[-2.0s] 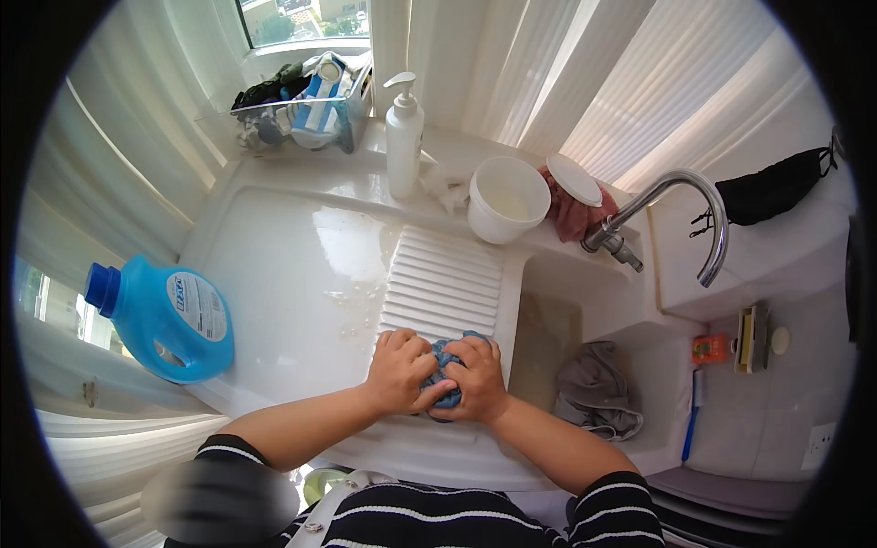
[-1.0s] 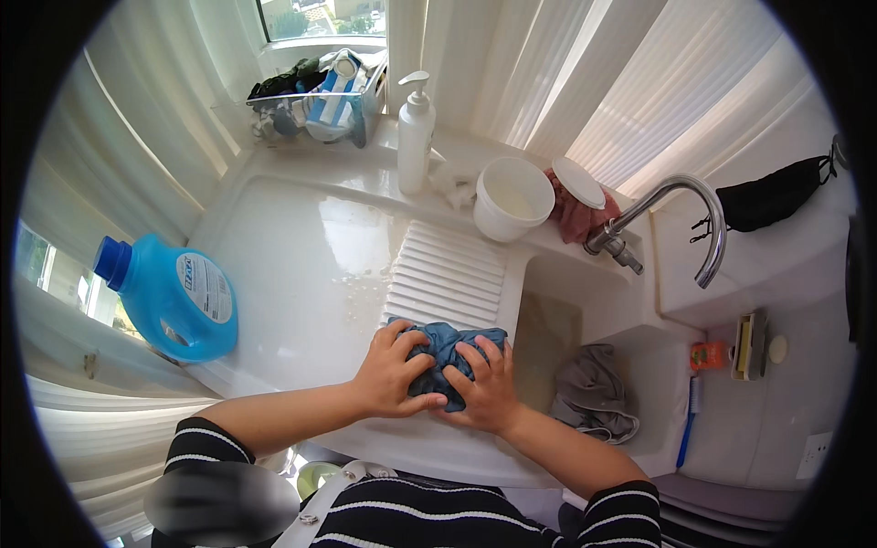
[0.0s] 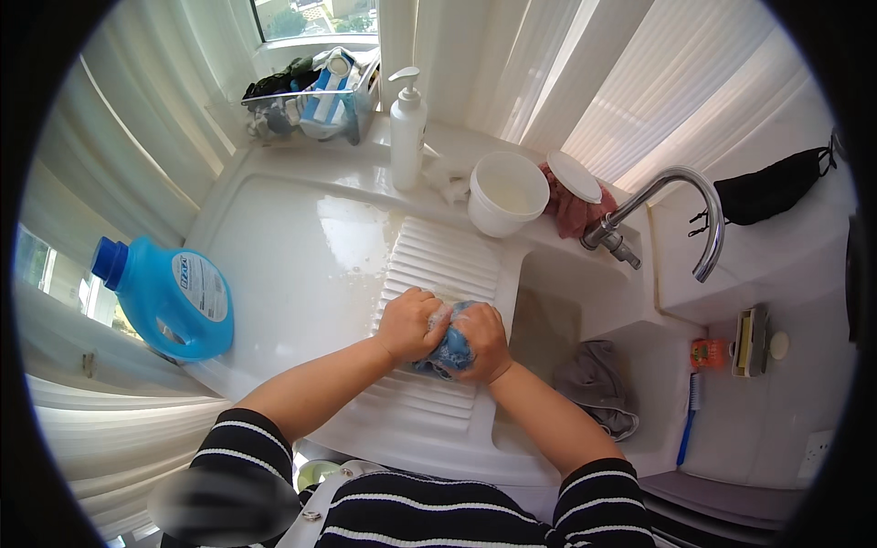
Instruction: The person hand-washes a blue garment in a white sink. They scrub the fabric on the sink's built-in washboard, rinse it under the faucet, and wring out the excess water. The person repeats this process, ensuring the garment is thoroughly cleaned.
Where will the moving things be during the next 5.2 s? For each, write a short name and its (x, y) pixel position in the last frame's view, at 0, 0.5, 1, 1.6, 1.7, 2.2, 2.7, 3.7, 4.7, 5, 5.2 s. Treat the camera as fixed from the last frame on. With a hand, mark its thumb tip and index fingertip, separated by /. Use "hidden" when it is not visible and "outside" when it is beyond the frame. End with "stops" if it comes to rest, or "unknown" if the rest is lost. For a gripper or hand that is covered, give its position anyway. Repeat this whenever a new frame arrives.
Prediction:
blue garment: (449, 345) (446, 362) (455, 334) (474, 333) (482, 335) (468, 330) (477, 350) (428, 343) (402, 340) (407, 320) (403, 295)
left hand: (449, 314)/(439, 317) (447, 328)/(417, 318) (396, 327)/(392, 321) (250, 282)/(253, 279) (271, 276)/(272, 276) (425, 356)/(425, 345) (476, 301)/(468, 311) (355, 307)/(345, 300) (299, 318)/(317, 319) (230, 272)/(255, 261) (224, 244)/(253, 232)
right hand: (441, 354)/(451, 328) (468, 365)/(481, 339) (561, 287)/(541, 289) (688, 276)/(664, 264) (689, 275)/(665, 263) (602, 292)/(621, 265) (567, 336)/(575, 311) (485, 346)/(501, 296) (475, 279)/(474, 286) (568, 216)/(549, 219) (570, 207)/(564, 207)

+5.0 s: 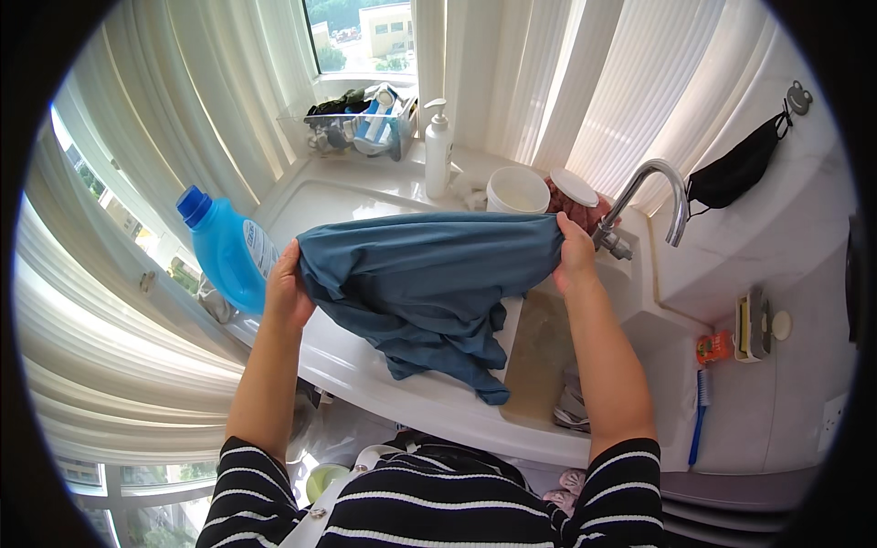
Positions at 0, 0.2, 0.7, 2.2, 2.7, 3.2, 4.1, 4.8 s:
blue garment: (428, 288) (426, 275) (410, 298) (474, 324) (462, 343) (485, 350) (533, 376) (527, 374)
left hand: (289, 239)/(311, 234) (287, 219)/(311, 213) (302, 246)/(310, 237) (380, 192)/(372, 200) (348, 303)/(344, 300) (485, 260)/(494, 256) (509, 390)/(517, 373) (543, 310)/(519, 310)
right hand: (560, 212)/(546, 216) (561, 204)/(559, 207) (479, 342)/(487, 346) (610, 408)/(613, 409) (591, 415)/(596, 415) (592, 425)/(598, 416) (521, 354)/(528, 323) (551, 342)/(557, 334)

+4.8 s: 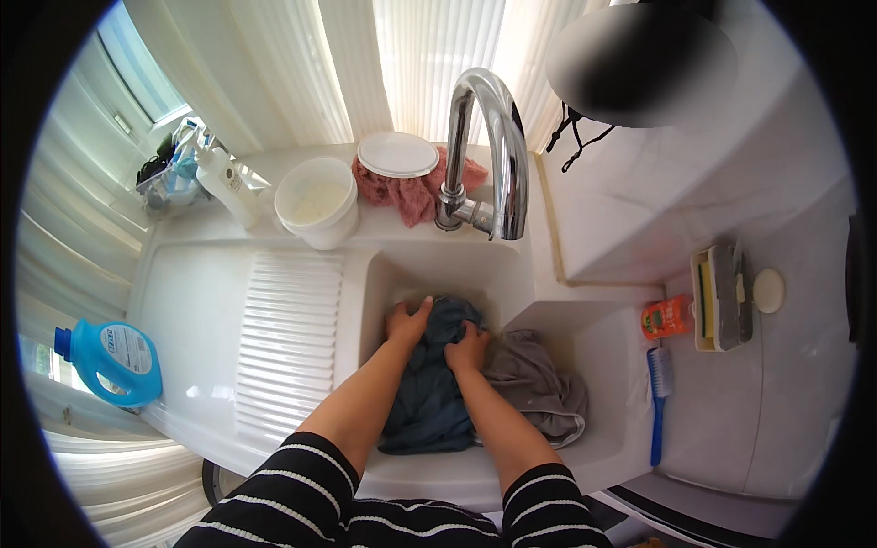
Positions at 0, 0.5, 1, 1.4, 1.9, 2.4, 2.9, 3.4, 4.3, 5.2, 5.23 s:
blue garment: (432, 381) (428, 386) (429, 378) (437, 396) (428, 395) (445, 381) (443, 376) (442, 393) (435, 408) (438, 381) (437, 382)
left hand: (431, 304)/(409, 306) (421, 298)/(437, 310) (404, 303)/(404, 311) (441, 302)/(446, 313) (393, 334)/(412, 334) (420, 300)/(420, 305) (430, 326)/(412, 309) (430, 320)/(439, 327) (421, 332)/(433, 337) (430, 309)/(416, 298) (428, 308)/(414, 298)
right hand: (450, 339)/(458, 325) (436, 313)/(442, 324) (421, 326)/(434, 307) (419, 344)/(431, 338) (405, 353)/(417, 359) (446, 305)/(455, 303) (447, 329)/(447, 311) (444, 323)/(447, 332) (432, 346)/(435, 359) (447, 330)/(444, 315) (447, 329)/(444, 313)

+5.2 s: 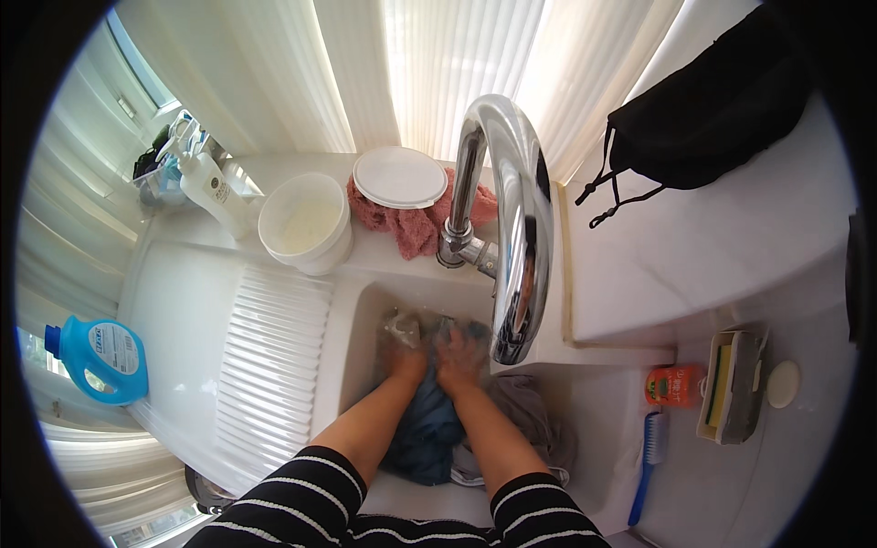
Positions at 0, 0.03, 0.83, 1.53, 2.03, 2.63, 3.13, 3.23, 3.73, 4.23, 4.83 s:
blue garment: (426, 408) (425, 409) (426, 435) (427, 438) (413, 417) (447, 394) (445, 382) (441, 386) (432, 393) (421, 412) (449, 429)
left hand: (427, 334)/(413, 320) (425, 333)/(411, 320) (412, 357)/(426, 371) (415, 367)/(428, 376) (370, 324)/(399, 335) (350, 356)/(340, 360) (432, 398)/(443, 334) (432, 390)/(439, 334) (422, 375)/(409, 351) (400, 378)/(421, 375) (415, 369)/(428, 389)
right hand: (443, 356)/(441, 340) (442, 356)/(441, 338) (440, 372)/(443, 382) (455, 360)/(469, 369) (416, 448)/(446, 393) (502, 380)/(509, 360) (433, 381)/(446, 341) (433, 376)/(446, 342) (453, 375)/(461, 357) (416, 397)/(433, 401) (413, 399)/(424, 413)

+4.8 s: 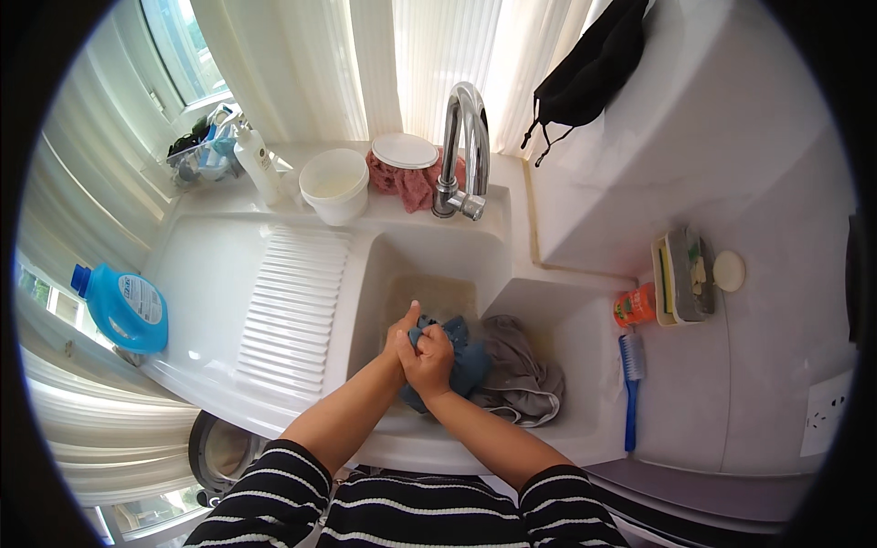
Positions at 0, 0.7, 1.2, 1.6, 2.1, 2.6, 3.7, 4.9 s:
blue garment: (449, 359) (432, 370) (436, 343) (437, 339) (433, 349) (435, 352) (435, 349) (445, 333)
left hand: (419, 307)/(431, 326) (420, 309)/(433, 328) (425, 315)/(416, 297) (408, 291)/(410, 292) (426, 302)/(437, 312) (426, 309)/(437, 315) (424, 329)/(421, 315) (415, 304)/(434, 306)
right hand: (419, 329)/(428, 343) (427, 300)/(438, 318) (438, 324)/(448, 307) (445, 315)/(460, 308) (441, 317)/(451, 312) (416, 332)/(425, 324) (426, 333)/(432, 301) (420, 329)/(426, 336)

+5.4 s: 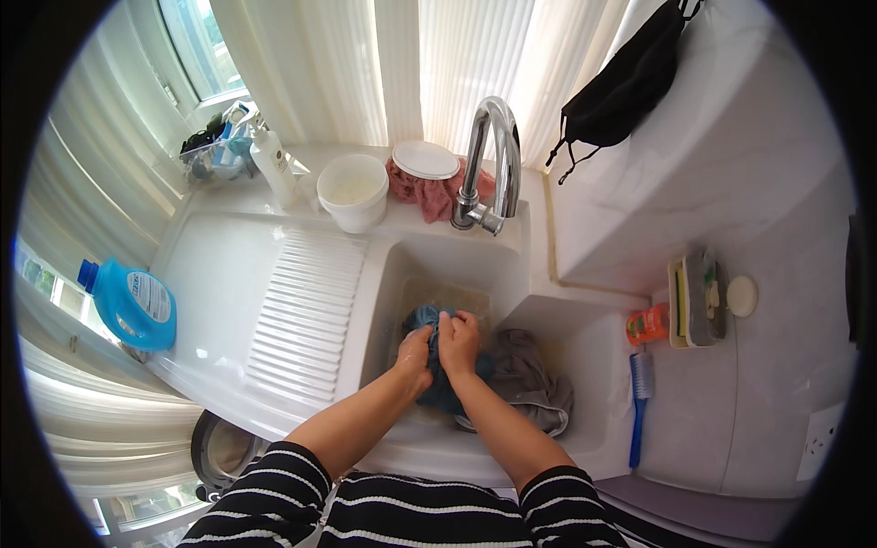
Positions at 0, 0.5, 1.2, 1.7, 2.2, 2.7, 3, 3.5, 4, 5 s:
blue garment: (436, 359) (433, 366) (433, 375) (448, 331) (445, 347) (440, 362) (454, 350) (447, 372) (452, 367) (435, 363)
left hand: (429, 324)/(437, 327) (423, 328)/(426, 335) (420, 331)/(429, 338) (439, 373)/(423, 346) (442, 352)/(427, 321) (427, 336)/(416, 330) (430, 301)/(450, 316) (432, 316)/(448, 336) (428, 329)/(438, 339) (423, 321)/(419, 317)
right hand: (438, 319)/(441, 332) (422, 333)/(427, 349) (423, 323)/(431, 343) (445, 339)/(453, 304) (438, 335)/(437, 323) (451, 330)/(462, 330) (424, 343)/(444, 341) (437, 331)/(447, 336) (412, 353)/(421, 354) (446, 327)/(449, 324)

